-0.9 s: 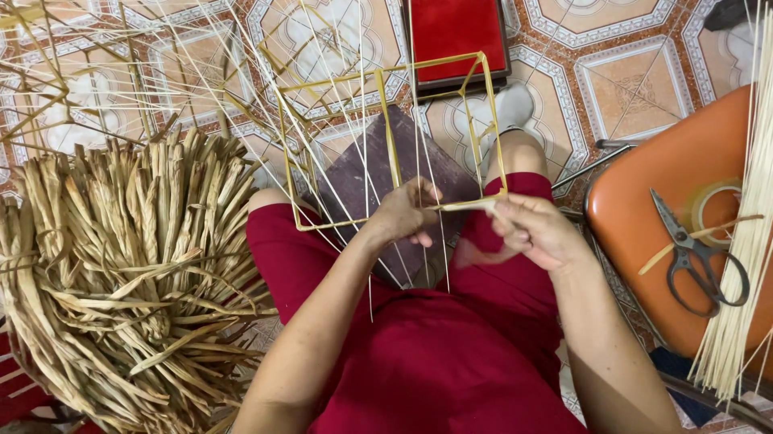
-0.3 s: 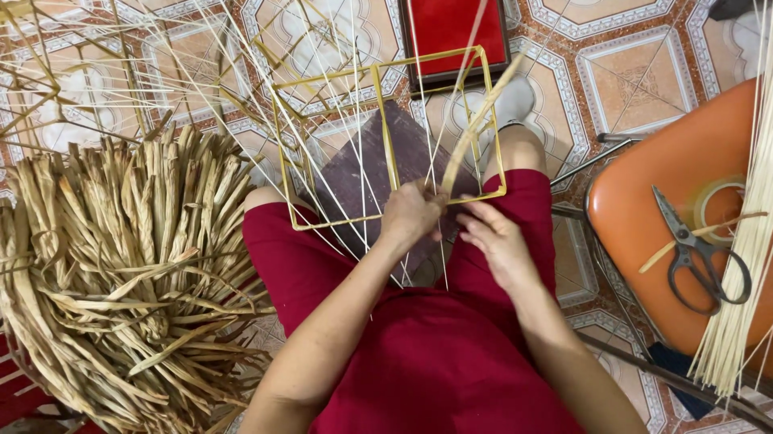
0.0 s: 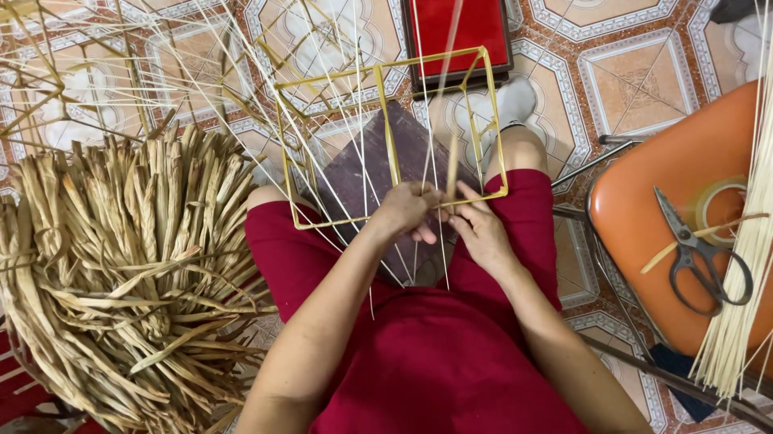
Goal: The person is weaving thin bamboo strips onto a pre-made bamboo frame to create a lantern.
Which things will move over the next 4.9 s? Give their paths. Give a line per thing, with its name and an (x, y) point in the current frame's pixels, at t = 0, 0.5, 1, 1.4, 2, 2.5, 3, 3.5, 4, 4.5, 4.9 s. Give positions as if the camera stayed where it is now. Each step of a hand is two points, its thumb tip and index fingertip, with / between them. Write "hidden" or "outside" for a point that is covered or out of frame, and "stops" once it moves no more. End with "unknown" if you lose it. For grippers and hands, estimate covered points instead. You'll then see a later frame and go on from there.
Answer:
yellow rectangular lantern frame with thin sticks attached: (389, 139) (389, 144) (385, 146) (384, 148) (382, 153) (381, 152) (381, 150) (384, 143) stops
flat tan dried fiber strip: (452, 169) (495, 233) (499, 202) (492, 107) (466, 118) (467, 115) (467, 113) (461, 105) stops
thin pale bamboo stick: hidden hidden hidden hidden outside outside (754, 243) (544, 129) (464, 132) stops
left hand: (437, 193)/(442, 205) (422, 198)/(420, 183) (440, 217)/(434, 184) (452, 206)/(450, 211) (448, 207)/(446, 212) (448, 204)/(446, 211) (447, 201)/(445, 205) (445, 191)/(446, 193) (445, 190)/(448, 187) (449, 190)/(446, 192) (446, 193)/(441, 196)
right hand: (454, 219)/(449, 210) (499, 208)/(488, 220) (491, 169)/(467, 171) (558, 123)/(537, 114) (741, 257)/(750, 261) outside outside/(767, 217) (570, 110)/(577, 108) (462, 171)/(463, 168) (459, 178)/(460, 173) (458, 179)/(461, 175)

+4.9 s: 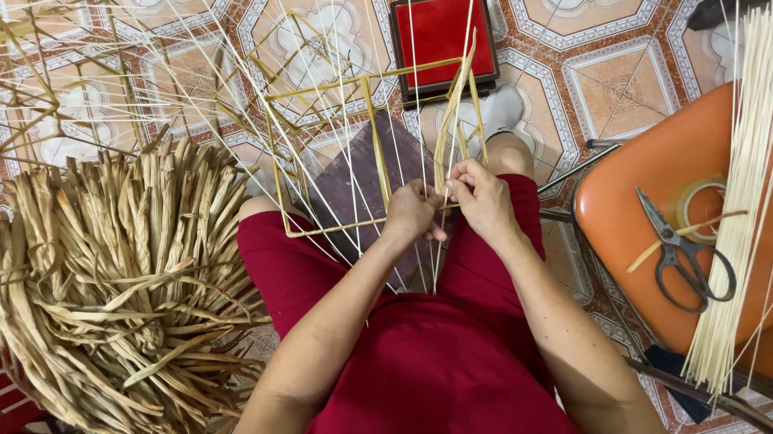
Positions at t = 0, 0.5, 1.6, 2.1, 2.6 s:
flat tan dried fiber strip: (452, 106) (450, 113) (493, 230) (505, 143) (476, 218)
thin pale bamboo stick: (455, 133) (449, 141) (441, 146) (431, 146) (438, 145)
left hand: (439, 196)/(434, 199) (437, 195)/(432, 194) (454, 206)/(447, 198) (449, 194)/(441, 198) (444, 198)/(444, 205)
right hand: (451, 182)/(454, 178) (472, 198)/(471, 190) (485, 198)/(470, 208) (470, 222)/(462, 200) (480, 220)/(475, 215)

